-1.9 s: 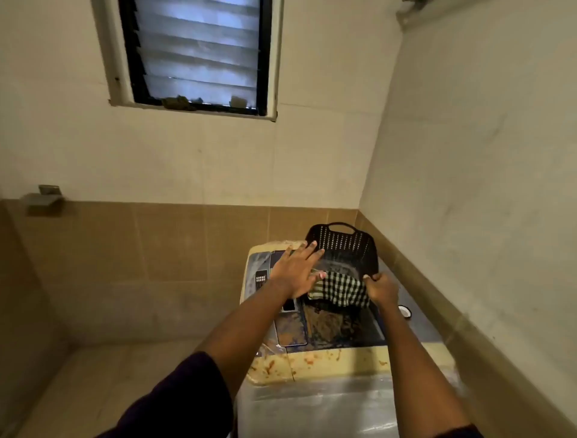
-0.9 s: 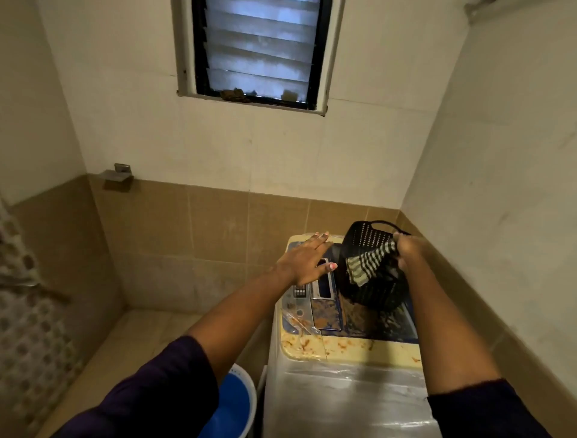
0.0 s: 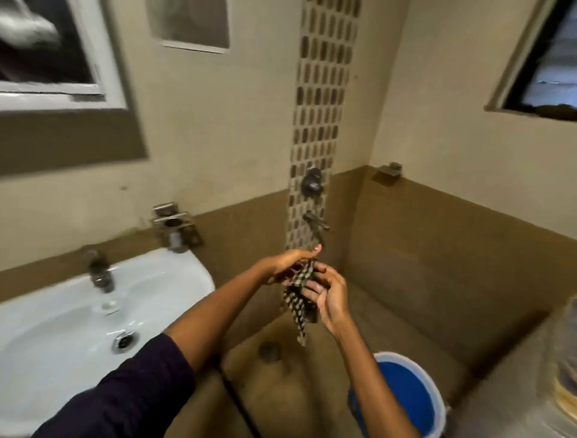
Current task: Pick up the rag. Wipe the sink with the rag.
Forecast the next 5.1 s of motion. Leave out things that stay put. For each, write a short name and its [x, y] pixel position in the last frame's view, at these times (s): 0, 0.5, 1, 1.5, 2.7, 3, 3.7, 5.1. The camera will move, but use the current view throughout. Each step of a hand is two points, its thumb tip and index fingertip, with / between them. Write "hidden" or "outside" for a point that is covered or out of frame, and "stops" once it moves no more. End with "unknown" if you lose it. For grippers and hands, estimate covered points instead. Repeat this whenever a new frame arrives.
green and black checkered rag: [299, 296] [126, 365] [154, 278] [181, 298] [123, 276] [121, 288] outside [173, 297]
left hand: [322, 250]/[318, 274] [147, 328]/[145, 334] [140, 265]/[148, 266] [152, 306]/[168, 305] [19, 325]/[33, 314] outside/[12, 315] outside outside
right hand: [317, 275]/[313, 268] [156, 351]/[163, 328] [176, 269]/[187, 265] [180, 285]/[190, 292] [93, 298]/[95, 279] [102, 308]/[100, 296] outside [170, 312]/[157, 307]

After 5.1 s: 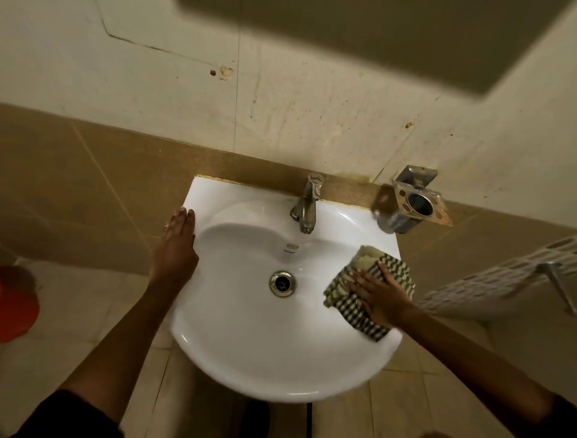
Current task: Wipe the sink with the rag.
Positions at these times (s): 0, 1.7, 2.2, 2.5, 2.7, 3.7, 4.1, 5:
green and black checkered rag: [370, 291] [323, 330] [273, 307] [240, 292] [218, 282] [285, 267] [295, 317] [273, 354]
right hand: [358, 305]/[345, 285] [310, 334]/[306, 308] unknown

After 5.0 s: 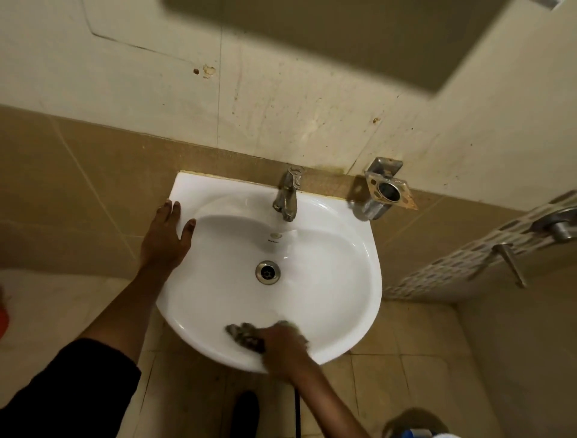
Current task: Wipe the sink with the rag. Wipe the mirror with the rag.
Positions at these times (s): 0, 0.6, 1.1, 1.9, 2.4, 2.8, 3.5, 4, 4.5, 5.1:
green and black checkered rag: [261, 337] [293, 290] [290, 280] [297, 265] [287, 264] [325, 287] [548, 49] hidden hidden hidden
left hand: [190, 223]/[173, 205] [295, 270]/[301, 271] [306, 257]/[311, 259] [305, 225]/[301, 206] [305, 230]/[307, 213] [330, 210]/[329, 206] outside unknown
right hand: [268, 347]/[259, 335] [306, 310]/[292, 259] [324, 285]/[316, 261] [336, 252]/[341, 218] [286, 270]/[291, 238] [345, 253]/[322, 228] outside unknown

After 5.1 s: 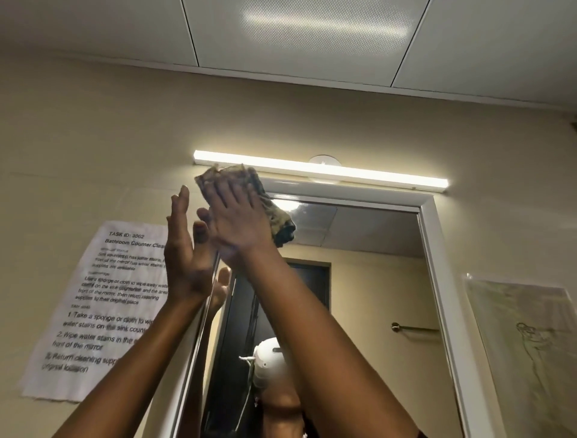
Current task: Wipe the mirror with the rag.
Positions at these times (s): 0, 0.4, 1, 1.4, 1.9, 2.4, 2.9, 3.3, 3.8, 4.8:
green and black checkered rag: [243, 200] [249, 237] [430, 234] [469, 386] [327, 224] [233, 333] [387, 224] outside [408, 232] [373, 344]
left hand: [204, 215]/[184, 186] [206, 220]/[191, 192] [227, 220]/[215, 198] [226, 222]/[216, 203] [212, 224]/[184, 188] [175, 201]/[198, 202] [210, 237]/[211, 202] [220, 240]/[210, 207] [218, 238]/[211, 205] [210, 241]/[209, 210]
right hand: [203, 206]/[209, 179] [218, 261]/[215, 227] [391, 238]/[408, 210] [423, 388]/[441, 351] [290, 231]/[301, 200] [208, 394]/[199, 346] [354, 245]/[353, 212] outside [376, 252]/[382, 216] [319, 360]/[335, 313]

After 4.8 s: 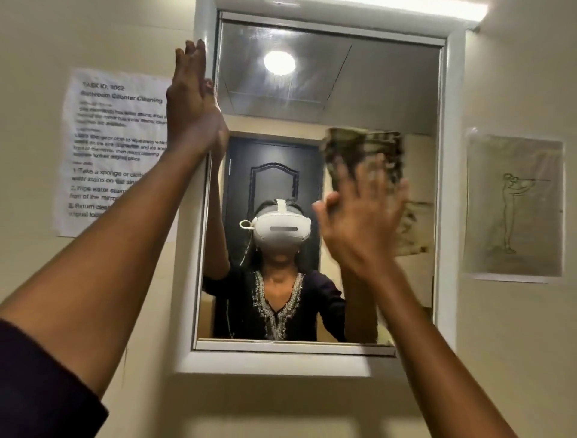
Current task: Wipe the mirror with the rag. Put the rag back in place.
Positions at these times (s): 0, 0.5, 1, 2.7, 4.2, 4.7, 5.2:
green and black checkered rag: [370, 181] [279, 133] [220, 301] hidden hidden hidden outside
left hand: [200, 80]/[192, 37] [202, 61]/[197, 39] [212, 79]/[201, 53] unknown
right hand: [319, 196]/[336, 155] [245, 168]/[238, 131] [188, 352]/[190, 305] unknown

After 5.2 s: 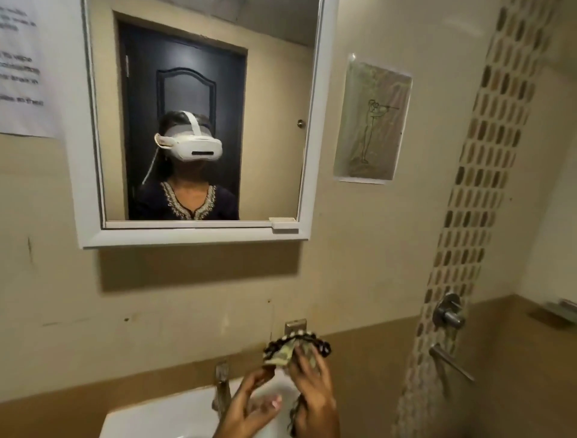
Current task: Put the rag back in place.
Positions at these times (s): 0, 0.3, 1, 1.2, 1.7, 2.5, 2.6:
green and black checkered rag: [296, 354] [328, 433] outside hidden hidden hidden hidden
right hand: [302, 378]/[275, 380] outside/[318, 437] outside unknown

